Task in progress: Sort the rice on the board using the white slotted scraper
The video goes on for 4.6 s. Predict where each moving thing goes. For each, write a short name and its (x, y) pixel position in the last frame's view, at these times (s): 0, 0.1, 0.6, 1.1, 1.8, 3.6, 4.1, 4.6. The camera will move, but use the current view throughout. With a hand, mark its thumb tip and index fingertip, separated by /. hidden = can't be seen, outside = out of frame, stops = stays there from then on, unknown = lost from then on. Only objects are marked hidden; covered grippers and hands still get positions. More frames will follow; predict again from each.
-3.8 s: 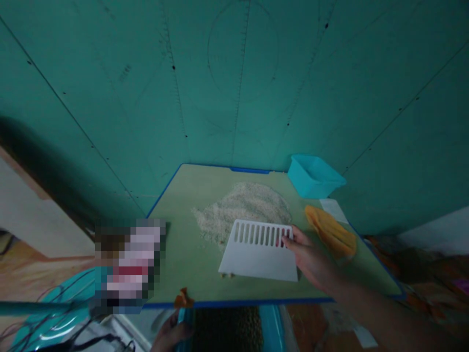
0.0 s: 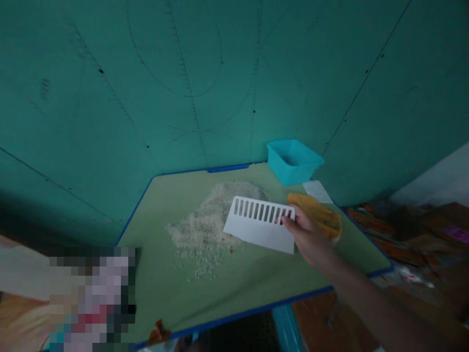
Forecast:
white slotted scraper: (261, 224) (259, 228) (260, 228) (254, 239) (248, 247) (261, 254) (257, 265) (249, 285)
blue tub of beans: hidden hidden hidden (238, 347) outside hidden outside outside
right hand: (282, 217)/(280, 213) (280, 219)/(279, 215) (279, 222)/(278, 219) (275, 230)/(273, 225) (269, 235)/(268, 231) (279, 238)/(279, 231) (276, 249)/(275, 241) (270, 262)/(268, 255)

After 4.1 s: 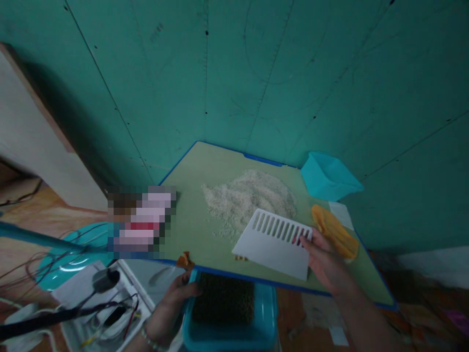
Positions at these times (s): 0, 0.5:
white slotted scraper: (275, 243) (266, 254)
right hand: (300, 236)/(297, 232) (293, 244)/(289, 239)

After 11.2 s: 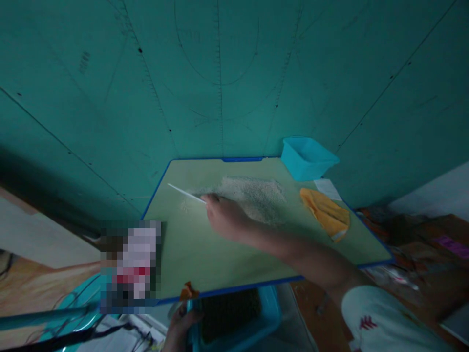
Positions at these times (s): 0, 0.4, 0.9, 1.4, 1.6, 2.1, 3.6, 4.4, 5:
white slotted scraper: (189, 195) (244, 188) (277, 175) (265, 186) (260, 188) (266, 187) (255, 201) (250, 212) (249, 215)
pile of white rice: (244, 198) (233, 210) (235, 207) (235, 206) (235, 209) (234, 212) (234, 213) (235, 207) (234, 207)
left hand: (197, 309)/(197, 302) (201, 308)/(197, 306) (204, 307)/(198, 304) (205, 307)/(194, 308) (196, 289)/(197, 302) (207, 314)/(207, 302) stops
right hand: (209, 207)/(199, 201) (255, 186)/(254, 182) (288, 174)/(288, 171) (275, 183)/(275, 181) (273, 186)/(272, 183) (279, 185)/(280, 180) (271, 202)/(268, 195) (266, 213)/(261, 208) (266, 214)/(261, 210)

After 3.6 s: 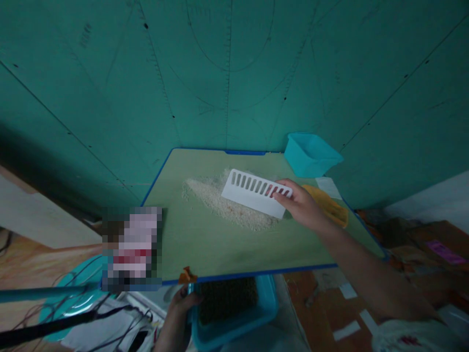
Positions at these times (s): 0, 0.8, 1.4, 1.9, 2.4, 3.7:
white slotted scraper: (256, 193) (251, 203) (250, 206) (248, 208) (247, 214) (246, 217)
pile of white rice: (234, 203) (236, 198) (236, 197) (236, 194) (237, 189) (237, 189)
right hand: (273, 195)/(271, 188) (268, 205)/(263, 200) (267, 206)/(262, 202) (267, 209)/(261, 203) (266, 212)/(262, 208) (264, 215)/(259, 211)

